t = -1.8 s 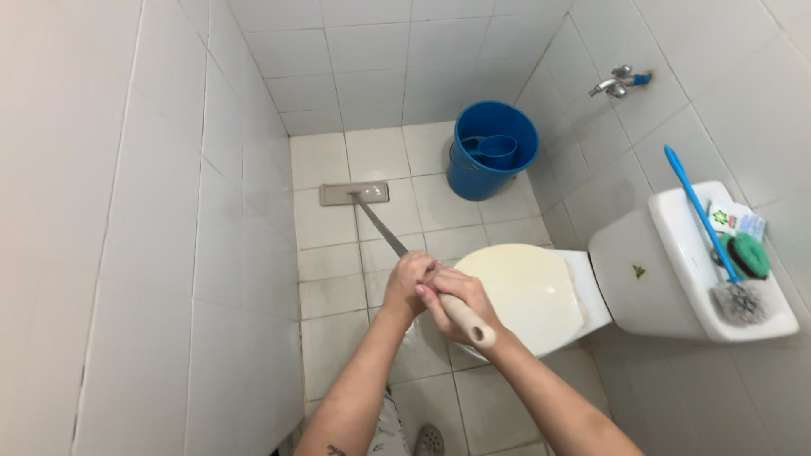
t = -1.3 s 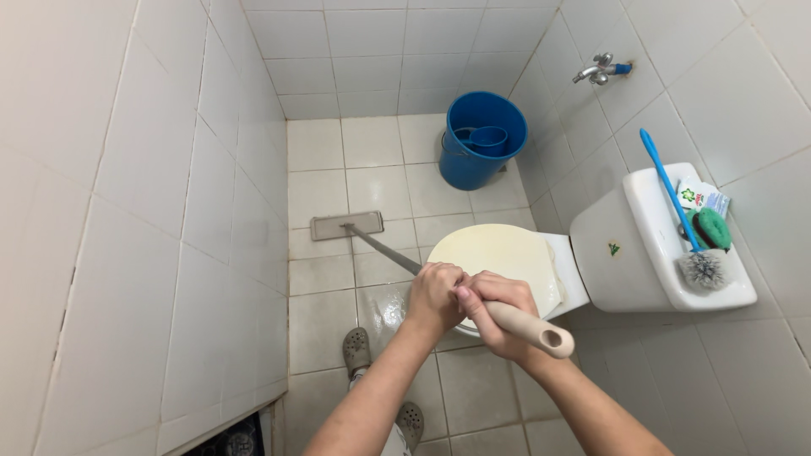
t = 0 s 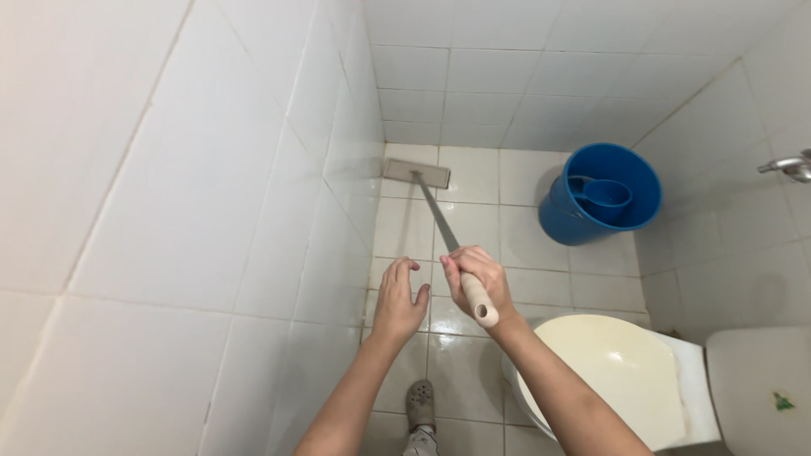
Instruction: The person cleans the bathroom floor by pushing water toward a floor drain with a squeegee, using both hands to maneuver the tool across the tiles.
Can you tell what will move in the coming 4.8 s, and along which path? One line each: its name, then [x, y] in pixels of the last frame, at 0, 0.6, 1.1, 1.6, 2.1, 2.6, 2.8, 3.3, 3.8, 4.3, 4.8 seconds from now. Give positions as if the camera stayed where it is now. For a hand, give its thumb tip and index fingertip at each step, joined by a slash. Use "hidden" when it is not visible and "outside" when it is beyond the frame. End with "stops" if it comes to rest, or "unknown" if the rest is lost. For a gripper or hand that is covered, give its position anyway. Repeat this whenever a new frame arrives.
flat mop squeegee with long gray pole and beige grip: [444, 227] [464, 236] [497, 368] outside [497, 377] [448, 251] [443, 229] [449, 221] [464, 245] [525, 353] [552, 433]
left hand: [426, 288]/[415, 267] [426, 313]/[417, 295] [497, 408]/[485, 372] outside [533, 402]/[527, 391] [465, 297]/[457, 267] [461, 272]/[449, 247] [441, 288]/[426, 254] [449, 315]/[433, 279] [542, 407]/[536, 363] outside
right hand: [444, 259]/[451, 269] [483, 271]/[484, 281] [525, 414]/[528, 429] outside [574, 455]/outside [463, 307]/[468, 316] [454, 276]/[457, 285] [452, 264]/[452, 265] [470, 291]/[473, 296] [575, 440]/[572, 447] outside

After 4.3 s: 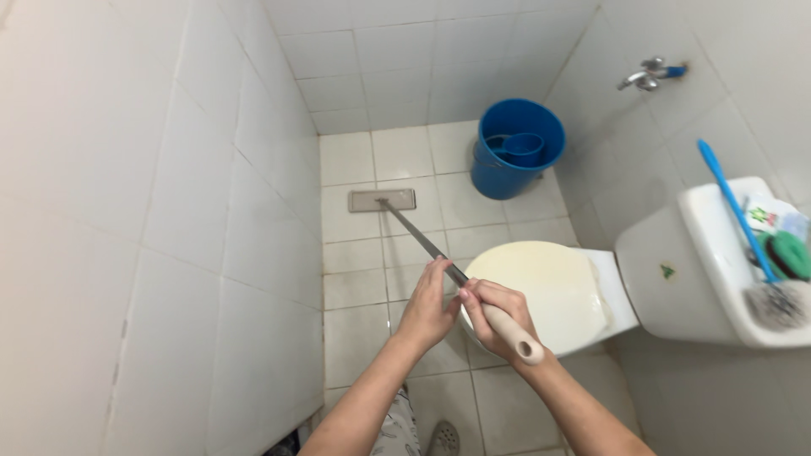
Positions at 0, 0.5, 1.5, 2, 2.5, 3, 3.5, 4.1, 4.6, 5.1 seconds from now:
flat mop squeegee with long gray pole and beige grip: [430, 247] [447, 291] [395, 165] [413, 181] [463, 252] [505, 318] [487, 259] [445, 165] [446, 165] [458, 203]
left hand: [460, 297]/[448, 261] [511, 332]/[502, 320] [391, 235]/[373, 210] [406, 249]/[395, 223] [475, 308]/[468, 267] [562, 367]/[548, 361] [535, 305]/[523, 304] [439, 238]/[427, 204] [415, 229]/[403, 202] [442, 257]/[434, 229]
right hand: [465, 292]/[466, 300] [494, 342]/[500, 362] [390, 200]/[400, 207] [414, 224]/[421, 229] [479, 306]/[486, 317] [536, 386]/[555, 409] [504, 322]/[523, 336] [430, 215]/[445, 221] [439, 218]/[449, 218] [449, 265]/[458, 259]

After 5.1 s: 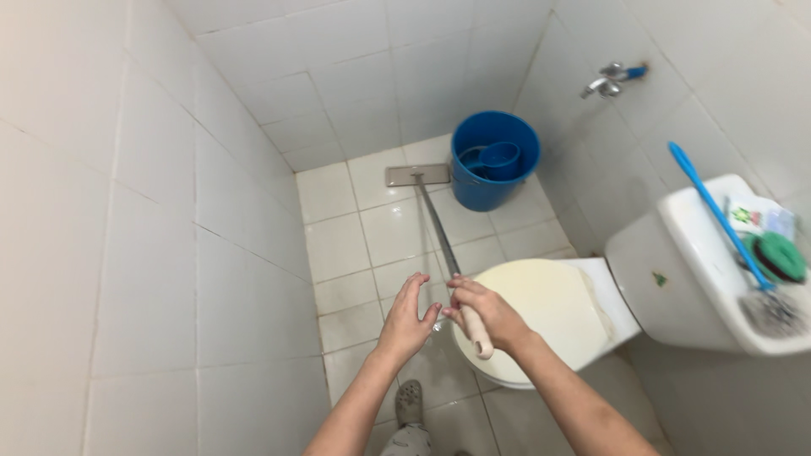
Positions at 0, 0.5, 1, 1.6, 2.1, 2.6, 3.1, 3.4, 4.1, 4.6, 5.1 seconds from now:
flat mop squeegee with long gray pole and beige grip: [446, 247] [478, 323] [499, 370] [494, 335] [494, 276] [498, 258] [504, 272] [512, 275] [520, 271] [518, 273] [538, 268]
left hand: [438, 305]/[426, 276] [489, 380]/[487, 330] [526, 401]/[507, 396] [493, 356]/[484, 365] [494, 305]/[479, 312] [498, 297]/[483, 303] [499, 307]/[483, 316] [510, 306]/[493, 316] [520, 304]/[502, 312] [523, 308]/[506, 313] [553, 297]/[533, 310]
right hand: [446, 314]/[455, 307] [485, 413]/[497, 415] [483, 455]/outside [429, 407]/[452, 425] [427, 331]/[445, 347] [437, 332]/[452, 341] [438, 327]/[452, 342] [445, 319]/[461, 340] [462, 330]/[471, 338] [475, 337]/[489, 344] [531, 317]/[539, 308]

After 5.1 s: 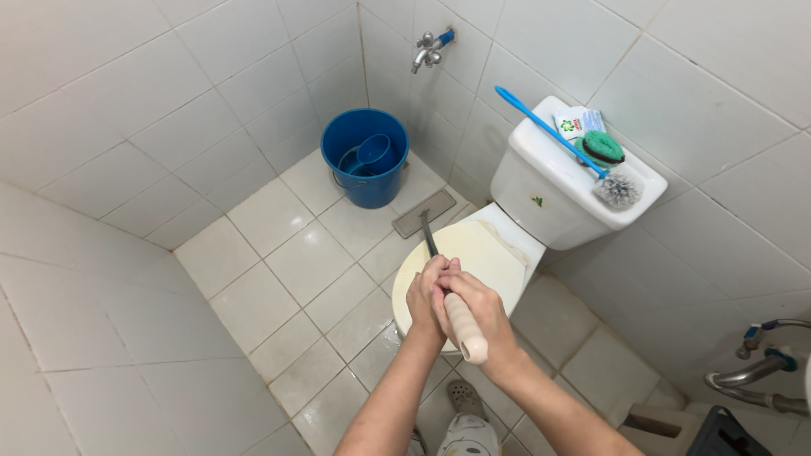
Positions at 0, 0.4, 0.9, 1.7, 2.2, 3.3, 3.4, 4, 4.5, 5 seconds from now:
flat mop squeegee with long gray pole and beige grip: [431, 243] [455, 231] [486, 225] [499, 232] [501, 233] [474, 222] [469, 227] [498, 227] [504, 223] [506, 213]
left hand: [457, 261]/[447, 280] [477, 250]/[472, 266] [514, 246]/[506, 259] [531, 283]/[541, 257] [536, 260]/[533, 235] [486, 245]/[484, 240] [481, 249]/[474, 246] [518, 251]/[521, 250] [532, 253]/[528, 247] [515, 260]/[498, 234]
right hand: [434, 291]/[438, 279] [468, 279]/[468, 272] [519, 277]/[515, 269] [529, 301]/[542, 273] [558, 288]/[552, 273] [502, 298]/[496, 277] [493, 301]/[488, 282] [534, 284]/[523, 259] [540, 279]/[533, 260] [550, 275]/[534, 260]

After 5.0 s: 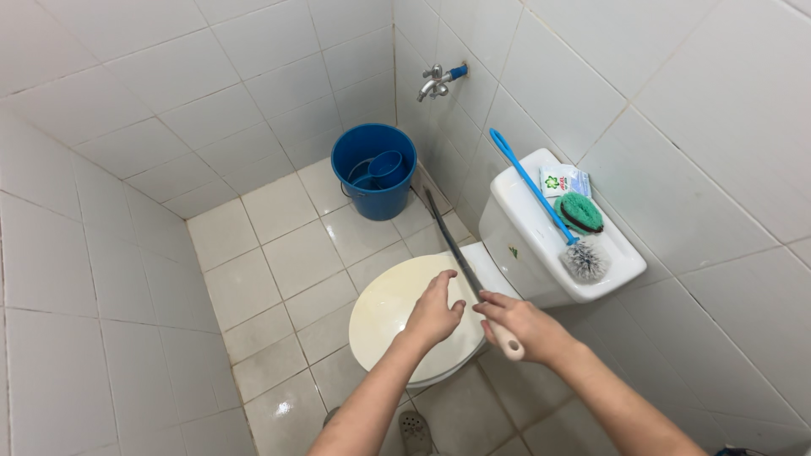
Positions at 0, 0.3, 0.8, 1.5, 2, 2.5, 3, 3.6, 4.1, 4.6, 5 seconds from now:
flat mop squeegee with long gray pole and beige grip: [457, 255] [466, 239] [461, 215] [457, 196] [464, 222] [475, 241] [465, 217] [454, 200] [459, 183] [469, 215] [455, 244]
left hand: [462, 303]/[452, 272] [456, 293]/[449, 269] [428, 289]/[423, 270] [406, 294]/[400, 276] [443, 294]/[439, 275] [463, 294]/[461, 276] [441, 290]/[438, 275] [419, 295]/[416, 281] [402, 299]/[398, 286] [441, 304]/[437, 287] [471, 303]/[462, 264]
right hand: [486, 328]/[476, 308] [497, 302]/[487, 290] [489, 264]/[483, 257] [481, 233]/[478, 231] [493, 264]/[489, 259] [507, 293]/[502, 289] [492, 263]/[486, 260] [483, 241]/[479, 239] [491, 214]/[486, 212] [501, 259]/[497, 254] [471, 288]/[471, 279]

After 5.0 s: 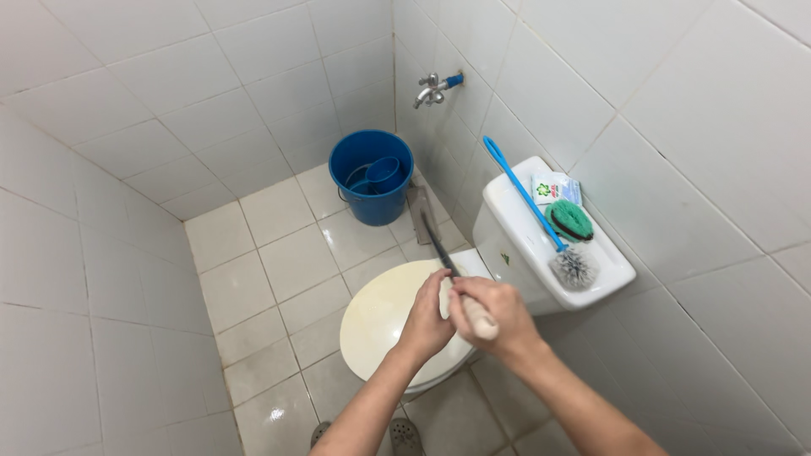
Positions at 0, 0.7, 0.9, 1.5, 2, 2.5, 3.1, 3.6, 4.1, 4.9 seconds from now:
flat mop squeegee with long gray pole and beige grip: [441, 251] [409, 258] [390, 265] [333, 297] [265, 344] [245, 342] [255, 255] [266, 196] [267, 185] [241, 282]
left hand: [457, 310]/[449, 271] [436, 300]/[418, 308] [419, 307]/[403, 316] [356, 357]/[350, 346] [315, 406]/[306, 389] [304, 400]/[299, 390] [304, 300]/[293, 293] [307, 241]/[298, 239] [303, 214]/[295, 221] [293, 313]/[288, 315]
right hand: [453, 295]/[454, 287] [372, 360]/[382, 351] [346, 367]/[362, 359] [271, 394]/[300, 400] outside [217, 438]/[246, 454] [252, 315]/[268, 330] [257, 253]/[271, 261] [257, 239]/[273, 240] [225, 370]/[249, 361]

